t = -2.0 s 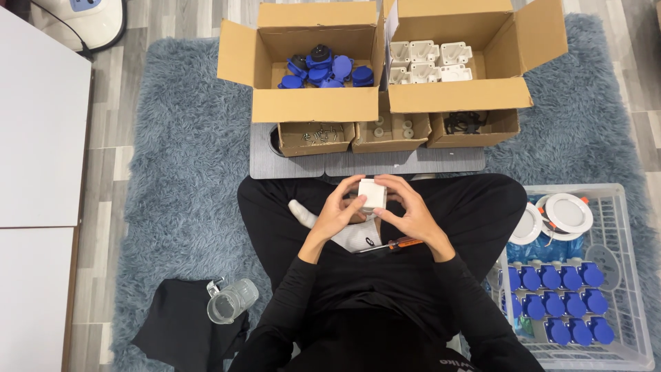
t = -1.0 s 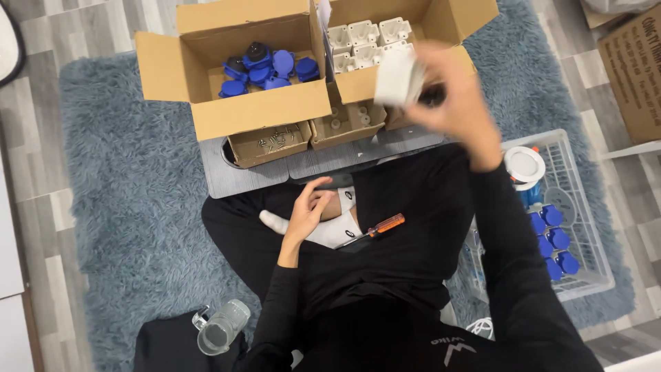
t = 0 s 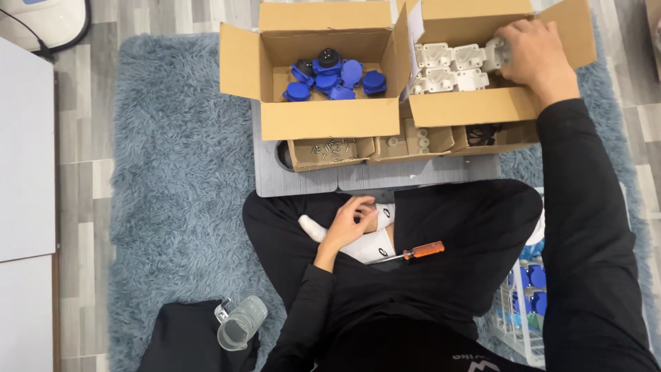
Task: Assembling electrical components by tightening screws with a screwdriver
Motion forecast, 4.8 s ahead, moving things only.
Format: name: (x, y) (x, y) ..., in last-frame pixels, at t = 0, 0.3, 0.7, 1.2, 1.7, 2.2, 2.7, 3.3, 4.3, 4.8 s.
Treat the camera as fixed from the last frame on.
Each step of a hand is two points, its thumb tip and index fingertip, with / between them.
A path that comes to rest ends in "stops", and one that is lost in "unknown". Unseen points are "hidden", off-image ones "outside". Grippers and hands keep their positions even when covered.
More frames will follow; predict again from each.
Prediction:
white socket with blue cap: (565, 333) (565, 333) (565, 333) (565, 333) (567, 331) (569, 329) (570, 327) (616, 270) (393, 162) (392, 153)
left hand: (375, 215)/(374, 200) (376, 216)/(375, 202) (376, 215)/(374, 201) (375, 214)/(373, 203) (376, 217)/(373, 205) (376, 219)/(374, 206) (377, 219)/(374, 207) (382, 218)/(383, 205) (373, 167)/(375, 155) (383, 160)/(365, 160)
right hand: (508, 68)/(501, 33) (509, 61)/(506, 38) (560, 116)/(576, 103) (553, 303)/(574, 314) (541, 312)/(575, 316) (540, 319)/(597, 315) (547, 322)/(576, 314) (574, 241)/(626, 232) (375, 177)/(381, 152) (374, 174)/(381, 150)

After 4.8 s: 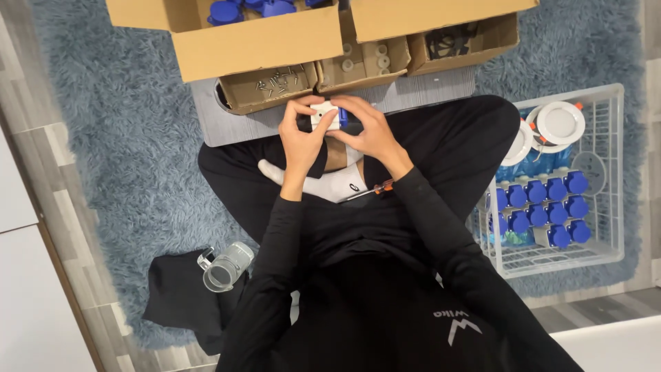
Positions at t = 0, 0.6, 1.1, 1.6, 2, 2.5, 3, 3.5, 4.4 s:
white socket with blue cap: (327, 117) (325, 123) (326, 127) stops
left hand: (336, 113)/(315, 116) (318, 125)/(317, 116) (318, 129)/(322, 117) (329, 132)/(318, 123) (320, 133)/(317, 122) (335, 113)/(335, 102) (343, 123)/(340, 119) (339, 139)/(332, 128) (341, 135)/(331, 127)
right hand: (329, 130)/(332, 101) (323, 134)/(326, 106) (327, 138)/(328, 108) (329, 141)/(330, 112) (329, 141)/(330, 112) (328, 141)/(334, 114) (332, 138)/(336, 116) (355, 143)/(355, 123) (387, 208)/(383, 204)

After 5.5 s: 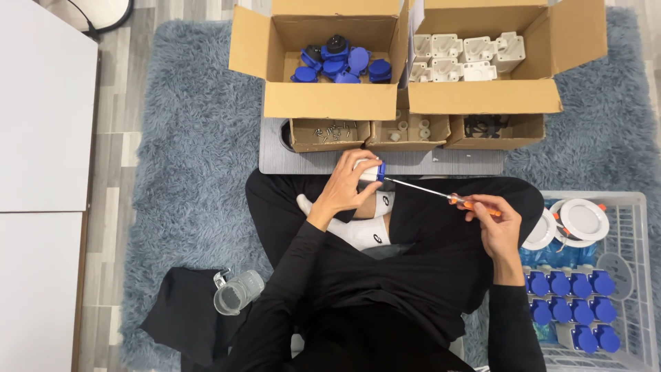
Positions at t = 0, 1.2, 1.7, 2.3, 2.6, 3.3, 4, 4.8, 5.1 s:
orange-handled screwdriver: (452, 198) (441, 192) (440, 193) (439, 191) (439, 190) (441, 193) (447, 192) (453, 191) (452, 191)
right hand: (476, 204)/(474, 195) (455, 195)/(455, 184) (460, 188)/(457, 181) (459, 187)/(456, 180) (457, 191)/(454, 181) (462, 186)/(452, 190) (464, 192)/(460, 186) (466, 196)/(468, 187) (466, 197)/(468, 187)

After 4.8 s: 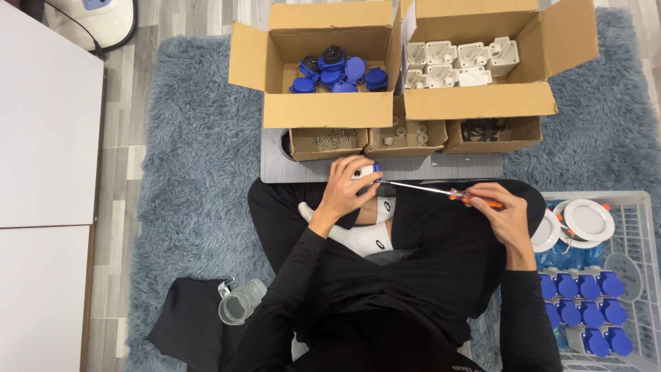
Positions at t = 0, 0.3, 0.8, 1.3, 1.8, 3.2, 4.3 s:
orange-handled screwdriver: (453, 194) (453, 194) (453, 194) (453, 191) (448, 191) (443, 195) (439, 197)
left hand: (379, 182)/(382, 173) (377, 180)/(381, 175) (347, 150)/(349, 148) (357, 162)/(357, 159) (374, 187)/(373, 159) (378, 188)/(376, 183) (374, 185)/(378, 176)
right hand: (467, 199)/(469, 190) (468, 200)/(469, 190) (472, 199)/(471, 189) (473, 199)/(473, 187) (477, 192)/(472, 185) (473, 194)/(467, 189) (465, 189)/(454, 187)

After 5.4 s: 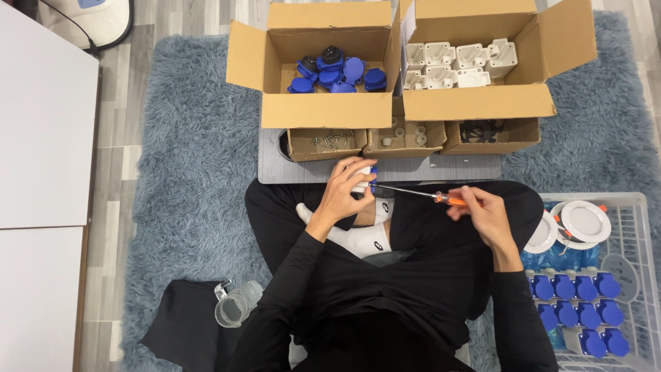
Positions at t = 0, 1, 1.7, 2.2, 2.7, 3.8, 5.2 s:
left hand: (368, 187)/(376, 177) (372, 188)/(376, 178) (373, 189)/(377, 178) (373, 190)/(378, 178) (373, 189)/(378, 177) (373, 187)/(378, 175) (343, 155)/(341, 156)
right hand: (463, 189)/(452, 189) (461, 191)/(460, 182) (463, 194)/(463, 181) (463, 194)/(463, 182) (464, 195)/(463, 185) (463, 203)/(464, 192) (465, 206)/(463, 196)

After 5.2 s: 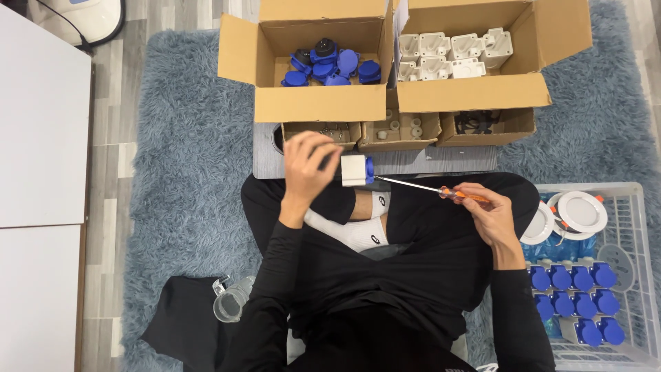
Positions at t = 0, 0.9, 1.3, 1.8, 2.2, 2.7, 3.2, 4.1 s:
left hand: (340, 148)/(337, 149) (374, 182)/(375, 159) (374, 184)/(375, 169) (378, 181)/(375, 174) (376, 179)/(377, 170) (374, 179)/(378, 171) (373, 178)/(377, 170) (369, 182)/(375, 174)
right hand: (463, 197)/(461, 187) (478, 188)/(470, 182) (485, 188)/(476, 182) (479, 188)/(471, 182) (473, 189)/(467, 183) (462, 191)/(458, 185) (465, 180)/(453, 179) (463, 187)/(457, 181)

